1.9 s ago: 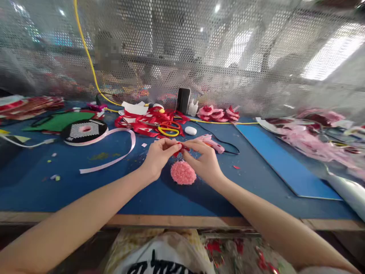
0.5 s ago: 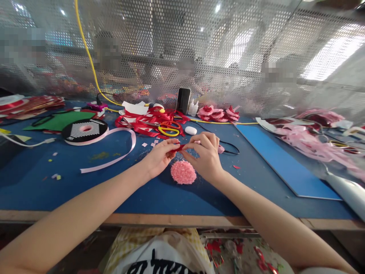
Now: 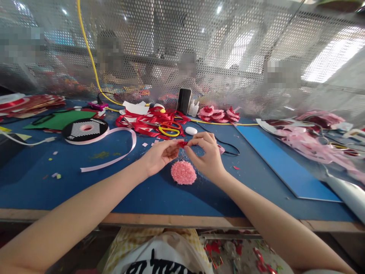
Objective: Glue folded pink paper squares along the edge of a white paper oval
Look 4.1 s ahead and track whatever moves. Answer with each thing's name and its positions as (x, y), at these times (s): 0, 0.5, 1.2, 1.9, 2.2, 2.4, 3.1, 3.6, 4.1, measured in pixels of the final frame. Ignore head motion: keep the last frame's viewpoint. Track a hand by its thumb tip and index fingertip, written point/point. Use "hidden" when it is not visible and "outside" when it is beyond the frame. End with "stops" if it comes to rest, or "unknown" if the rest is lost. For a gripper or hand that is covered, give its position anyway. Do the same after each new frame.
right hand: (188, 146)/(188, 148) (186, 146)/(188, 150) (188, 145)/(186, 147) (186, 144)/(188, 151) (182, 149)/(183, 152) (181, 150)/(183, 152) (183, 146)/(183, 143) (184, 144)/(190, 142) (185, 143)/(183, 148)

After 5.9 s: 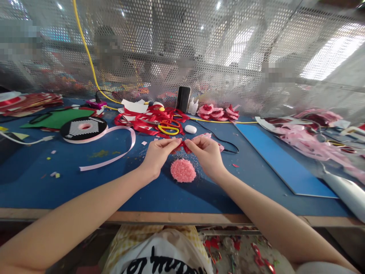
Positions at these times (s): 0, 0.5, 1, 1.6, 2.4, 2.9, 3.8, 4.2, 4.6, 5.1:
left hand: (181, 141)/(182, 140) (186, 144)/(183, 144) (185, 146)/(185, 143) (183, 143)/(180, 137) (187, 149)/(182, 141) (183, 142)/(182, 142) (184, 141)/(179, 146) (184, 140)/(182, 143) (186, 145)/(181, 139) (187, 146)/(186, 145)
right hand: (185, 141)/(188, 149) (185, 141)/(187, 150) (187, 139)/(191, 149) (183, 143)/(182, 144) (186, 140)/(185, 146) (182, 144)/(182, 147) (186, 139)/(190, 149) (189, 137)/(190, 145) (183, 143)/(182, 144) (186, 141)/(183, 142)

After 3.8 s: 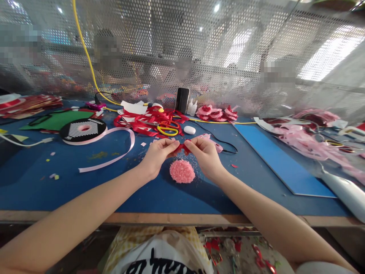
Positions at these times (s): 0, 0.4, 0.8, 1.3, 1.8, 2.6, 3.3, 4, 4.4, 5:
red ribbon bow: (182, 148) (183, 143) (182, 143) (183, 144) (178, 143) (179, 143) (182, 140) (180, 145) stops
left hand: (183, 142)/(178, 147) (183, 140)/(181, 144) (185, 146)/(179, 140) (185, 147)/(185, 146) (179, 140)/(177, 148) (178, 140)/(177, 149) (182, 145)/(180, 139) (180, 142)/(180, 143) (181, 143)/(181, 143) (180, 138)/(182, 145)
right hand: (185, 140)/(188, 150) (188, 138)/(189, 146) (182, 144)/(181, 145) (184, 142)/(182, 143) (180, 146)/(178, 136) (179, 151)/(181, 157) (184, 142)/(183, 148) (183, 142)/(179, 142) (186, 140)/(191, 151) (187, 140)/(191, 149)

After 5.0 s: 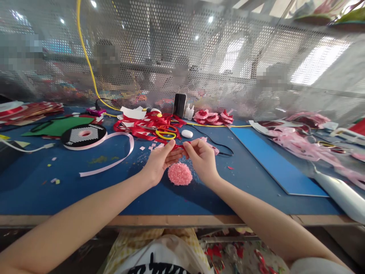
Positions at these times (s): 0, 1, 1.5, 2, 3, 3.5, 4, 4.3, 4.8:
left hand: (176, 141)/(179, 148) (180, 146)/(176, 152) (183, 152)/(181, 154) (184, 150)/(180, 153) (178, 147)/(179, 147) (175, 147)/(173, 152) (180, 147)/(174, 155) (177, 145)/(177, 144) (179, 149)/(177, 145)
right hand: (184, 144)/(188, 152) (179, 154)/(185, 160) (179, 148)/(179, 151) (184, 142)/(184, 152) (180, 147)/(177, 148) (179, 151)/(182, 158) (179, 148)/(179, 144) (181, 144)/(181, 149) (201, 146)/(208, 151)

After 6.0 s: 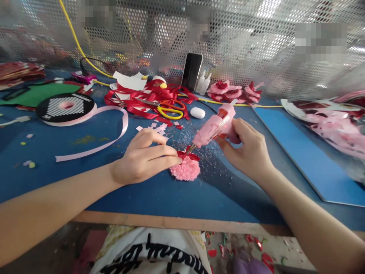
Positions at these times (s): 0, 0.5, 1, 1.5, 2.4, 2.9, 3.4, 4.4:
red ribbon bow: (187, 155) (188, 156) (187, 156) (185, 157) (186, 164) stops
pink hot glue gun: (217, 127) (216, 127) (218, 129) (220, 135) (227, 136) stops
left hand: (174, 158)/(181, 161) (175, 158)/(182, 161) (178, 160)/(181, 162) (182, 156)/(177, 155) (176, 156)/(183, 156) (173, 158)/(182, 162) (174, 159)/(184, 161) (175, 161)/(187, 159)
right hand: (217, 136)/(231, 143) (220, 135)/(227, 140) (225, 135)/(227, 136) (223, 139)/(228, 140) (198, 158)/(193, 156) (200, 163)/(190, 164) (202, 160)/(190, 162) (206, 160)/(192, 159)

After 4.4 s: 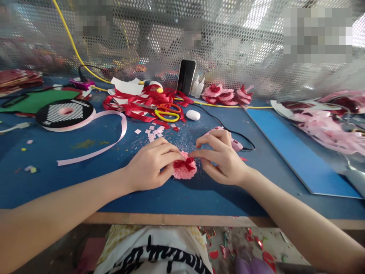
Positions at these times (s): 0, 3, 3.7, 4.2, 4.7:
pink ruffled paper oval: (184, 167) (243, 89) hidden hidden hidden
white paper sheet: (127, 86) (127, 86) (130, 81) (135, 83) (137, 100)
yellow-handled scissors: (159, 111) (159, 111) (159, 111) (157, 105) (181, 94)
left hand: (173, 161)/(185, 159) (164, 108)/(170, 107) (119, 72)/(115, 66) (126, 80)/(126, 81) (136, 109)/(135, 102)
right hand: (202, 159)/(189, 158) (232, 86)/(231, 87) (176, 112)/(178, 110) (164, 109)/(164, 101) (191, 106)/(189, 92)

